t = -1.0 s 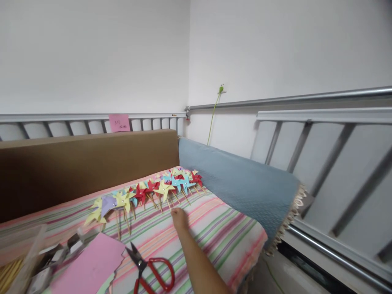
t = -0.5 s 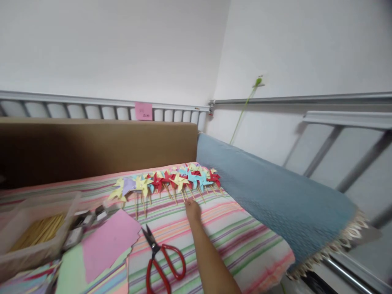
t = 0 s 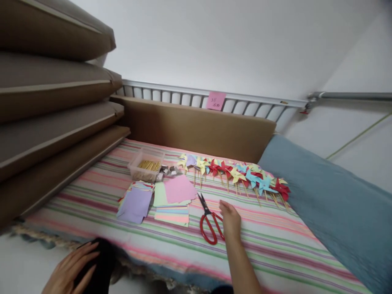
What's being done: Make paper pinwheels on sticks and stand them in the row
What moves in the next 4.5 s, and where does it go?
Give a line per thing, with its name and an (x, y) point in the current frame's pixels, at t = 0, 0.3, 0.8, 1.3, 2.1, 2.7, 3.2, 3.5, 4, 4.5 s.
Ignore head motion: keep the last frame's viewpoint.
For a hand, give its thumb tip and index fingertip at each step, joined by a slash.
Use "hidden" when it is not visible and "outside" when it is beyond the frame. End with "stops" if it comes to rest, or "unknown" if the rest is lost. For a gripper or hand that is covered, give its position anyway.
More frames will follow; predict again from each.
purple paper square: (135, 205) (135, 205) (135, 205) (139, 200) (140, 202) (174, 216) (166, 223) (143, 215) (116, 218) (129, 223)
red-handled scissors: (209, 217) (209, 217) (209, 217) (209, 217) (209, 217) (209, 217) (209, 217) (208, 216) (209, 225) outside
left hand: (95, 270)/(99, 253) (92, 254)/(98, 243) (138, 219)/(139, 204) (141, 214)/(143, 202) (137, 204)/(140, 201) (159, 221)/(157, 211) (166, 224)/(166, 219) (145, 220)/(143, 213) (117, 223)/(117, 216) (133, 229)/(132, 221)
right hand: (221, 203)/(219, 201) (186, 204)/(182, 201) (184, 214)/(180, 211) (187, 217)/(182, 215) (183, 216)/(180, 215) (181, 217)/(180, 218) (195, 224)/(193, 221) (217, 229)/(216, 221) (207, 234)/(212, 223) outside

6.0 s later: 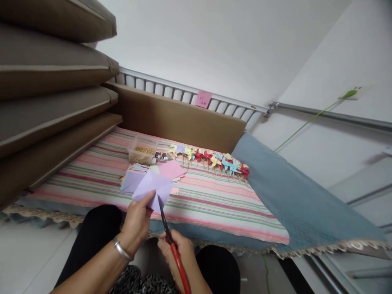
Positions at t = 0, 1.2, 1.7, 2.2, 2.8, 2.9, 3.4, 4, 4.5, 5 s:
purple paper square: (153, 190) (153, 196) (161, 204) (166, 225) (161, 205) (158, 204) (146, 202) (151, 206) (152, 206) (149, 203)
red-handled scissors: (172, 243) (195, 233) (190, 217) (196, 215) (190, 216) (186, 217) (177, 260) (179, 263) stops
left hand: (156, 192)/(154, 189) (155, 195)/(155, 191) (164, 205)/(168, 199) (167, 220)/(170, 217) (166, 206)/(165, 199) (162, 204)/(161, 197) (149, 201)/(150, 196) (154, 205)/(155, 200) (154, 205)/(155, 201) (153, 202)/(152, 196)
right hand: (158, 240)/(159, 241) (182, 229)/(183, 217) (177, 213)/(182, 201) (182, 215)/(185, 198) (179, 209)/(186, 197) (175, 213)/(181, 201) (165, 266)/(163, 253) (166, 268)/(163, 255) (166, 268)/(164, 257) (176, 275)/(169, 260)

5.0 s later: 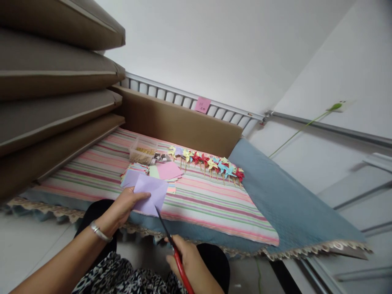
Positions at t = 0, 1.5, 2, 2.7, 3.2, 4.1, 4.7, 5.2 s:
purple paper square: (149, 196) (146, 200) (148, 202) (150, 203) (151, 203) (157, 225) (153, 206) (147, 201)
red-handled scissors: (175, 250) (174, 251) (175, 250) (174, 250) (175, 253) (184, 212) (182, 215) (181, 244)
left hand: (153, 194)/(152, 190) (149, 196)/(150, 194) (153, 198)/(153, 195) (154, 198)/(154, 196) (155, 199)/(154, 197) (161, 219)/(164, 215) (158, 204)/(160, 195) (151, 198)/(153, 193)
right hand: (171, 260)/(165, 247) (163, 254)/(161, 247) (162, 254)/(161, 248) (163, 254)/(162, 250) (163, 255)/(162, 253) (172, 214)/(174, 198) (170, 208)/(176, 197) (167, 243)/(165, 229)

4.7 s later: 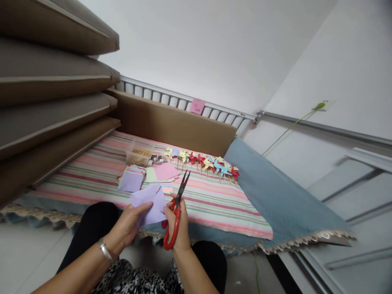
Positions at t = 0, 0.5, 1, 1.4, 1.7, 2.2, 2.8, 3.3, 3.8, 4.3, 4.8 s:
purple paper square: (149, 205) (143, 201) (143, 201) (144, 203) (145, 204) (146, 204) (140, 200) (136, 203) (137, 189) (163, 172) (164, 169)
red-handled scissors: (176, 211) (176, 238) (177, 246) (177, 246) (177, 246) (178, 247) (189, 248) (186, 225) (191, 191) (193, 188) (193, 188)
left hand: (154, 203)/(156, 194) (147, 197)/(149, 193) (147, 198)/(148, 193) (149, 199)/(150, 195) (149, 200)/(151, 195) (150, 200)/(151, 195) (145, 198)/(146, 194) (140, 199)/(142, 198) (141, 188)/(141, 185) (166, 170)/(166, 170) (166, 167)/(166, 169)
right hand: (166, 206)/(171, 196) (163, 239)/(162, 226) (165, 252)/(163, 246) (164, 253)/(163, 247) (165, 252)/(163, 248) (165, 252)/(164, 250) (186, 255)/(177, 247) (181, 226)/(181, 221) (190, 191)/(189, 185) (172, 166)/(169, 168) (168, 165)/(167, 167)

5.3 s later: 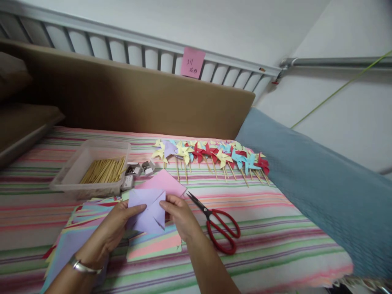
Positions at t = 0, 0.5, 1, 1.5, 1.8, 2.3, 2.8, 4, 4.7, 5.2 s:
purple paper square: (147, 210) (162, 193) (150, 201) (140, 198) (140, 197) (141, 198) (147, 204) (149, 209) (156, 212) (152, 211)
left hand: (151, 206)/(153, 201) (137, 191)/(145, 192) (145, 200)/(148, 192) (137, 197)/(138, 192) (135, 198)/(137, 191) (143, 200)/(141, 197) (149, 203)/(148, 204) (150, 210)/(147, 202) (157, 212)/(157, 205) (151, 208)/(151, 207)
right hand: (159, 202)/(157, 202) (174, 201)/(165, 196) (168, 210)/(151, 208) (153, 212)/(145, 211) (153, 214)/(141, 213) (145, 218)/(140, 218) (152, 212)/(151, 215) (158, 207)/(163, 193) (158, 211)/(160, 195) (155, 210)/(158, 195)

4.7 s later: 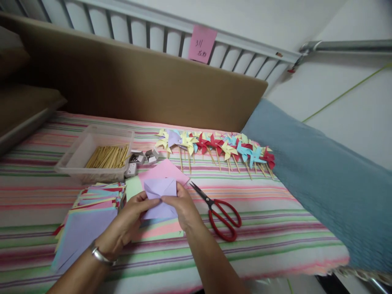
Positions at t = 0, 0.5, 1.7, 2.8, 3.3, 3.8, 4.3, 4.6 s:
purple paper square: (160, 198) (156, 197) (154, 196) (159, 214) (162, 199) (150, 195) (142, 192) (148, 197)
left hand: (162, 198)/(161, 192) (155, 195)/(155, 194) (155, 199)/(155, 198) (158, 212)/(158, 212) (164, 199)/(163, 197) (150, 193)/(146, 196) (141, 191)/(137, 195) (150, 197)/(147, 198)
right hand: (162, 197)/(164, 183) (159, 197)/(162, 182) (157, 202)/(155, 204) (159, 212)/(155, 194) (164, 195)/(167, 182) (161, 195)/(166, 179) (157, 204)/(149, 203) (155, 202)/(153, 204)

